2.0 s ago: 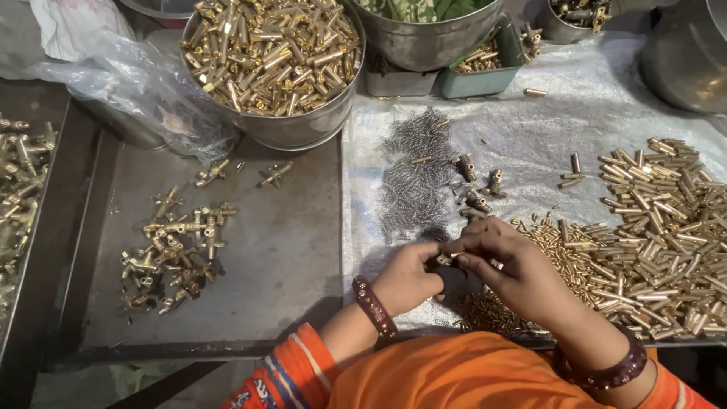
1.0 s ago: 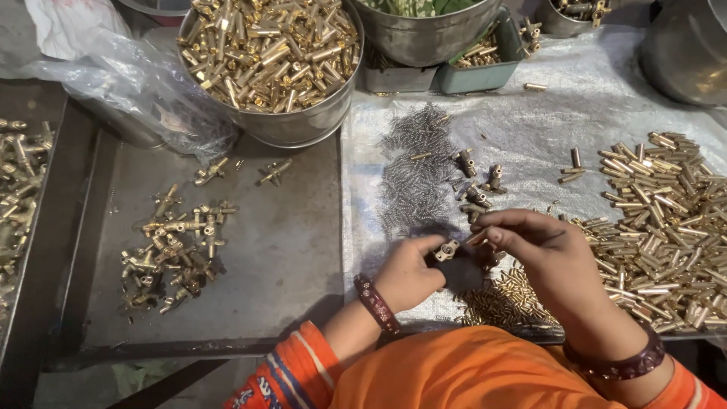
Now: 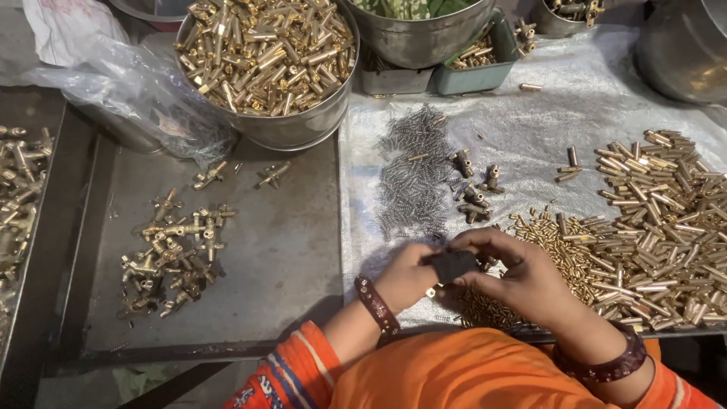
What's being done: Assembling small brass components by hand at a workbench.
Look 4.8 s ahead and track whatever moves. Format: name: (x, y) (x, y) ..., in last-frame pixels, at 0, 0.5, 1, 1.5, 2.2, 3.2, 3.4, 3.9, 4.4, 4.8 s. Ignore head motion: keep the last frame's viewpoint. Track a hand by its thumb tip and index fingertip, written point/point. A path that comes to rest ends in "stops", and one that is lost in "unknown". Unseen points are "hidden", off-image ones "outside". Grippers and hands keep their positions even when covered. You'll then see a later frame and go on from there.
brass valve body: (441, 276) (431, 259) (430, 258) (432, 258) (433, 263) stops
left hand: (454, 267)/(459, 273) (437, 231)/(446, 261) (436, 227)/(445, 258) (437, 228)/(445, 259) (443, 232)/(448, 258) stops
right hand: (462, 281)/(457, 244) (464, 275)/(459, 254) (460, 285)/(451, 261) (477, 262)/(474, 244) (480, 256)/(480, 239) (479, 256)/(480, 237) (480, 255)/(481, 234) (479, 259)/(479, 238) (471, 282)/(461, 255) (469, 286)/(458, 260)

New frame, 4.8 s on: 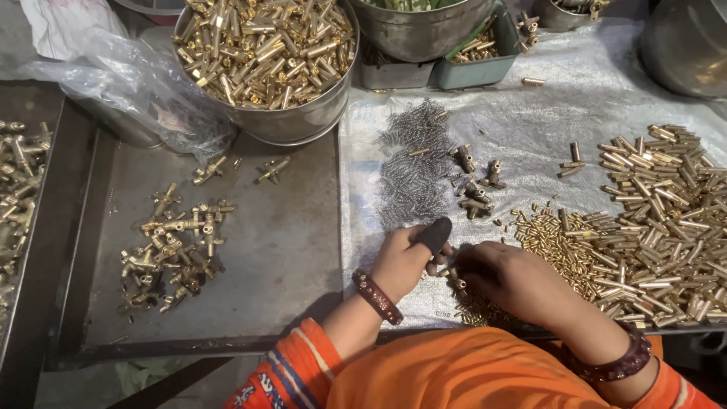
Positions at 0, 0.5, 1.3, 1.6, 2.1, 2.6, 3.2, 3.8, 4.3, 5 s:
brass valve body: (436, 259) (435, 261) (436, 262) (437, 263) (438, 264) (437, 265) (435, 261) (428, 249) stops
left hand: (442, 231)/(448, 251) (446, 229)/(449, 254) (445, 242)/(452, 255) (445, 243)/(451, 255) (444, 244)/(452, 255) (442, 245)/(452, 254) (441, 234)/(450, 252) (430, 218)/(441, 248) (432, 218)/(443, 248) (422, 212)/(439, 243)
right hand: (470, 283)/(458, 257) (468, 284)/(459, 259) (466, 281)/(458, 256) (466, 280)/(458, 253) (467, 279)/(459, 254) (467, 278)/(459, 253) (472, 260)/(474, 237) (533, 224)/(531, 206) (573, 163)/(579, 153) (560, 182)/(565, 166)

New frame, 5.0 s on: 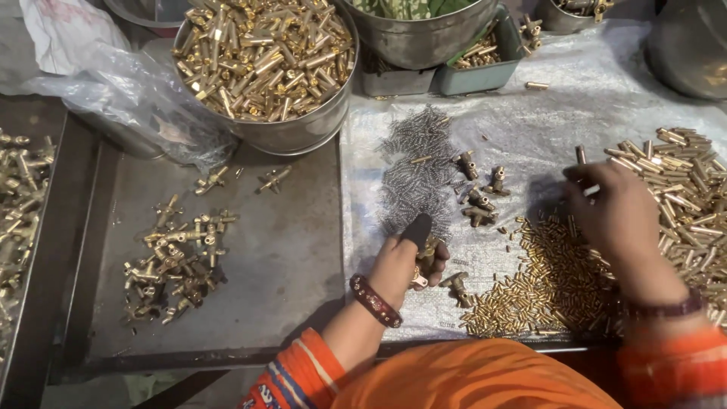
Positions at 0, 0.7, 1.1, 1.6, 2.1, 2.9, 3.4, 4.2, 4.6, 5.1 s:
brass valve body: (426, 254) (425, 255) (432, 255) (436, 260) (400, 257) (249, 249) stops
brass valve body: (457, 286) (457, 286) hidden hidden hidden (452, 253) (417, 239) (445, 269) (451, 260) (459, 266)
short brass rod: (569, 181) (569, 181) (569, 181) (569, 181) (569, 181) (569, 181) (569, 181) (569, 181) (527, 214) (477, 253)
left hand: (423, 220)/(440, 251) (423, 218)/(439, 255) (422, 227)/(438, 242) (437, 236)/(447, 253) (395, 239)/(405, 247) (455, 269)/(465, 264) (425, 258)/(429, 231) (456, 288)/(463, 272) (457, 278)/(474, 262) (456, 285)/(468, 263)
right hand: (563, 188)/(567, 172) (510, 255)/(509, 241) (455, 269)/(457, 254) (459, 272)/(461, 253) (461, 291)/(465, 272) (547, 220)/(546, 202) (472, 283)/(464, 263) (467, 273)/(471, 263) (563, 189)/(567, 177) (488, 252)/(482, 248)

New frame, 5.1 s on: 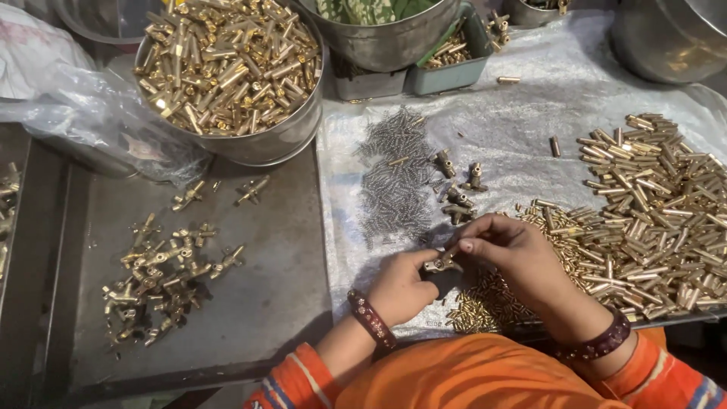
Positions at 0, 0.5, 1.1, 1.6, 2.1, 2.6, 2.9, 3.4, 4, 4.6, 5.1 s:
brass valve body: (438, 264) (438, 285) (416, 272) (415, 266) (419, 277) (423, 284) hidden hidden hidden hidden hidden
brass valve body: (458, 212) (458, 212) (458, 212) (458, 212) (458, 212) (450, 244) (416, 242) (422, 249) (427, 271) (439, 264) (437, 256)
short brass rod: (554, 147) (554, 147) (554, 147) (554, 147) (554, 147) (554, 147) (554, 147) (554, 147) (554, 147) (552, 142) (503, 189)
left hand: (436, 284)/(447, 260) (448, 273)/(454, 279) (423, 248)/(431, 268) (405, 235)/(421, 256) (420, 249)/(429, 270) (428, 254)/(441, 250) (415, 248)/(425, 230) (426, 262)/(428, 241) (436, 282)/(446, 260) (442, 284)/(460, 268) (437, 274)/(450, 259)
right hand: (464, 248)/(459, 244) (456, 269)/(453, 255) (479, 277)/(475, 261) (437, 268)/(437, 255) (439, 273)/(442, 256) (461, 237)/(458, 218) (456, 273)/(451, 261) (449, 289)/(442, 271) (443, 271)/(446, 258) (552, 158)/(565, 143) (482, 193)/(474, 178)

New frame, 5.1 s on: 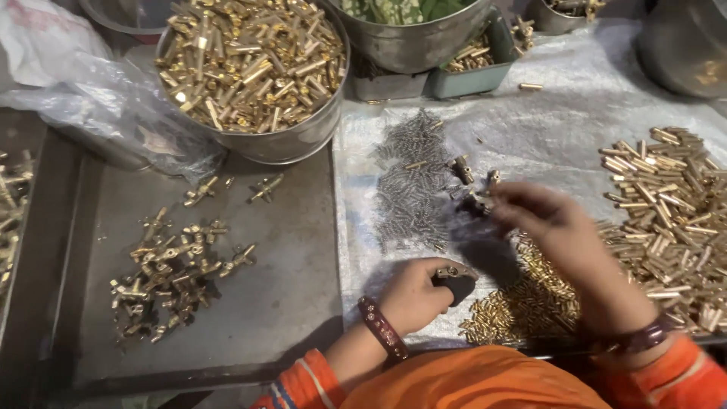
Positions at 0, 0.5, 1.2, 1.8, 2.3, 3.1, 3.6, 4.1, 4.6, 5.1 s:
brass valve body: (453, 272) (451, 279) (456, 289) (453, 287) (446, 290) (441, 282) (444, 285) (448, 288) (449, 286) (442, 283)
short brass rod: (527, 207) (460, 269) hidden hidden hidden hidden hidden hidden hidden hidden
left hand: (453, 291)/(467, 276) (452, 297)/(462, 281) (457, 269)/(464, 286) (452, 258)/(468, 281) (451, 259)/(471, 269) (445, 262)/(456, 280) (452, 260)/(458, 283) (463, 269)/(468, 285) (454, 269)/(462, 285) (444, 259)/(457, 269)
right hand: (505, 211)/(496, 194) (474, 266)/(465, 253) (479, 288)/(475, 250) (477, 273)/(474, 243) (465, 285)/(465, 248) (525, 236)/(525, 217) (520, 234)/(518, 222) (512, 233)/(521, 220) (498, 254)/(501, 240) (470, 277)/(471, 263)

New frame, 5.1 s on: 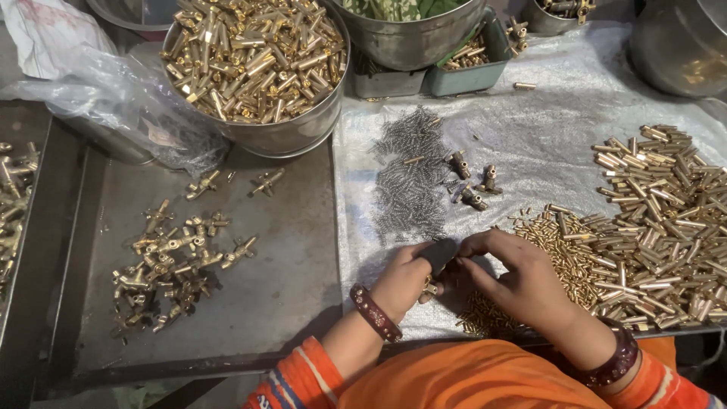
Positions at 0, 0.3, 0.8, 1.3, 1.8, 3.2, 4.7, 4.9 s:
right hand: (467, 264)/(467, 250) (457, 274)/(457, 258) (456, 275)/(456, 259) (460, 269)/(463, 255) (461, 267)/(465, 253) (458, 269)/(462, 255) stops

